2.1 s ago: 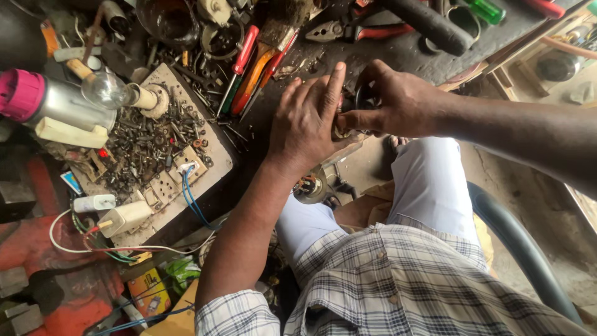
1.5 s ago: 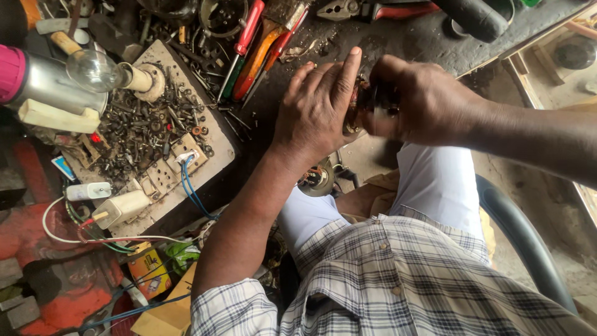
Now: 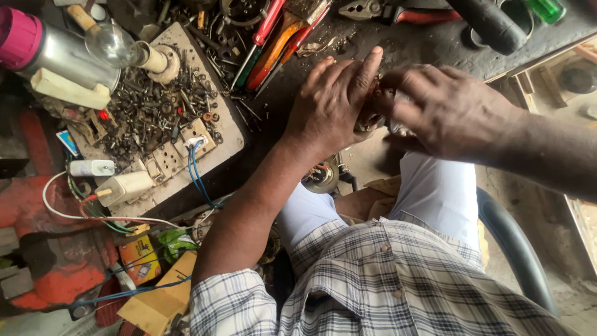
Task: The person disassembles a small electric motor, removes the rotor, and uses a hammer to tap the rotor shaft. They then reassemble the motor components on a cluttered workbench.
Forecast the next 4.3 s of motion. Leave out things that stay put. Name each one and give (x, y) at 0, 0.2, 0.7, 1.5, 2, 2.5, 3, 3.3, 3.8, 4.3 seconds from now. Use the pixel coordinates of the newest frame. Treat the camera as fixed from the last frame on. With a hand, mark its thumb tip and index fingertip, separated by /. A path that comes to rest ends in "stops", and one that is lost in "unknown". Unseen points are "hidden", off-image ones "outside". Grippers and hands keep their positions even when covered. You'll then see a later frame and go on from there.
motor stator with metal frame and wires: (359, 105) (362, 103) (362, 105) (360, 106) (363, 103) (366, 101) (367, 102) (366, 99) (334, 88) (344, 92)
brass-coloured rotor with black fan: (381, 106) (387, 100) (385, 109) (386, 108) (385, 105) (398, 99) (501, 120) (463, 156) (429, 176) (428, 179)
left hand: (376, 127)/(369, 48) (378, 125)/(371, 47) (367, 136)/(370, 49) (366, 101)/(375, 44) (370, 130)/(370, 49) (389, 123)/(378, 40) (391, 110)/(376, 38) (370, 130)/(364, 42) (341, 127)/(308, 34) (342, 107)/(334, 49)
right hand: (397, 144)/(386, 103) (378, 132)/(396, 77) (397, 150)/(397, 105) (384, 136)/(394, 90) (401, 142)/(405, 75) (436, 122)/(421, 100) (517, 162)/(519, 130) (468, 202)/(504, 160) (446, 218)/(457, 178) (446, 222)/(456, 182)

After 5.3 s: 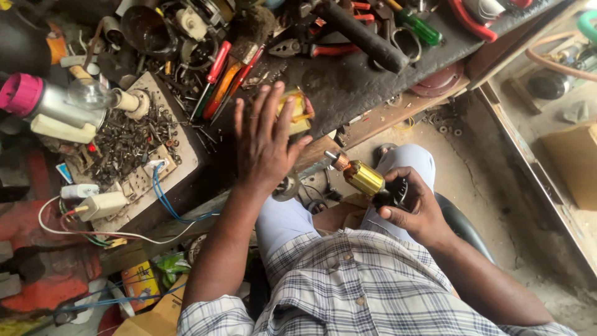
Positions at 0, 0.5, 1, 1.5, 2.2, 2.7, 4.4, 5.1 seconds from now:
motor stator with metal frame and wires: (293, 112) (301, 127) (294, 124) (270, 106) (260, 109) stops
brass-coloured rotor with black fan: (366, 178) (370, 177) (370, 165) (364, 168) (354, 167) (356, 166) (243, 190) (313, 185)
orange oil bottle with red nozzle: hidden hidden hidden hidden hidden hidden outside (345, 88)
left hand: (313, 137)/(290, 96) (313, 157)/(297, 135) (318, 151)/(260, 101) (291, 122)/(235, 79) (296, 126)/(218, 87) (297, 162)/(240, 136) (245, 204)/(255, 185) (318, 204)/(320, 172)
right hand: (379, 211)/(385, 178) (382, 212)/(389, 172) (379, 195)/(387, 160) (375, 200)/(383, 164) (365, 200)/(373, 163) (370, 205)/(380, 165) outside (346, 108)/(359, 35)

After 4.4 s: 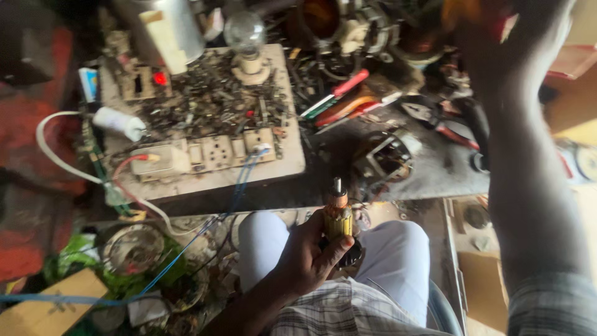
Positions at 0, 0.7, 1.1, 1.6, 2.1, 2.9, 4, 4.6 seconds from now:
brass-coloured rotor with black fan: (339, 222) (398, 245) (400, 230) (403, 222) (412, 219) (417, 213) stops
orange oil bottle with red nozzle: (471, 13) (462, 178) (451, 168) (449, 169) (467, 163) (498, 169) stops
left hand: (350, 240)/(347, 222) (408, 267)/(401, 234) (409, 245)/(402, 231) (410, 236)/(403, 230) (423, 235)/(417, 240) (428, 229)/(415, 231) (432, 229)/(423, 232) (432, 230)/(421, 231)
right hand: (477, 16)/outside (443, 190)/(513, 153) (428, 180)/(465, 148) (437, 188)/(457, 151) (449, 174)/(483, 145) (464, 179)/(476, 166) (465, 180)/(473, 168) (461, 181)/(470, 172)

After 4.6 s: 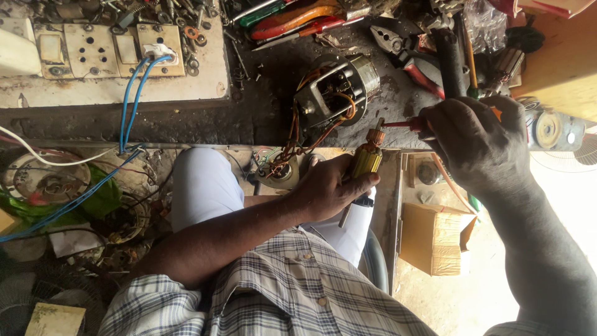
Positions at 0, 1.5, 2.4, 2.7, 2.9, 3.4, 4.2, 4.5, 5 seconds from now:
brass-coloured rotor with black fan: (367, 162) (363, 166) (361, 169) (359, 176) (355, 172) (348, 173) stops
orange oil bottle with red nozzle: (457, 121) (454, 123) (448, 130) (443, 132) (443, 132) (442, 132) (443, 135) (447, 134) (441, 136)
left hand: (375, 180)/(366, 180) (369, 181)/(369, 183) (359, 182)/(366, 191) (359, 186)/(363, 197) (347, 178)/(361, 189) (335, 162)/(361, 199) (333, 158)/(357, 198) (334, 163)/(356, 200) (334, 165)/(355, 199)
right hand: (416, 128)/(427, 118) (421, 131)/(428, 121) (416, 142)/(425, 124) (410, 143)/(416, 128) (411, 145)/(419, 124) (411, 142)/(413, 128) (418, 139)/(414, 131) (418, 142)/(418, 133) (415, 143)/(412, 132)

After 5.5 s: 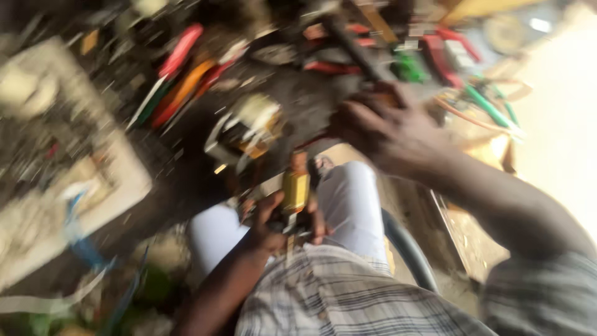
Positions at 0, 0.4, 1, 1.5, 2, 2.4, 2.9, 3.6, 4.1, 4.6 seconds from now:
motor stator with metal frame and wires: (244, 130) (244, 130) (244, 130) (244, 130) (244, 130) (244, 111) (242, 144) (209, 181) (218, 183) (233, 178)
brass-coloured rotor with black fan: (297, 189) (300, 192) (315, 187) (328, 157) (339, 116) (372, 112) (355, 135) (303, 198) (272, 192) (258, 183)
orange oil bottle with red nozzle: (366, 110) (483, 48) (529, 20) hidden hidden hidden hidden hidden hidden hidden
left hand: (280, 185)/(317, 204) (285, 189)/(321, 206) (305, 186)/(336, 200) (337, 171)/(343, 158) (361, 134)/(352, 125) (291, 113)/(244, 62) (258, 163)/(239, 119) (212, 221)/(216, 166) (219, 224)/(228, 166) (232, 214)/(236, 157)
right hand: (351, 137)/(332, 123) (451, 59)/(500, 23) outside (432, 158)/(444, 120) (340, 159)/(391, 103) (376, 134)/(403, 94) (371, 164)/(389, 121) (343, 238)/(341, 173) (311, 236)/(299, 172) (298, 204)/(271, 168)

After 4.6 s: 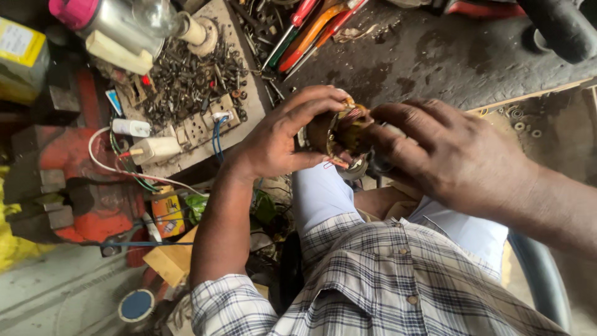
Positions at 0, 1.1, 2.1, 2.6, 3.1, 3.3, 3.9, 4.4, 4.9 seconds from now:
motor stator with metal frame and wires: (338, 129) (346, 134) (343, 137) (346, 139) (333, 137) (332, 145) (323, 143) (327, 139) (328, 134)
brass-coloured rotor with black fan: (359, 136) (409, 134) (424, 141) (433, 139) (455, 125) (464, 137) (466, 133) (471, 127) (468, 127)
left hand: (330, 162)/(342, 106) (373, 161)/(328, 91) (387, 159)/(331, 87) (391, 163)/(337, 84) (384, 158)/(328, 81) (387, 163)/(329, 85) (383, 162)/(318, 80) (386, 165)/(322, 77) (387, 159)/(320, 79)
right hand: (397, 167)/(376, 123) (415, 160)/(435, 121) (404, 175)/(453, 109) (430, 156)/(441, 112) (437, 138)/(455, 97) (441, 168)/(442, 120) (436, 137)/(467, 104) (456, 167)/(452, 125) (436, 145)/(474, 98)

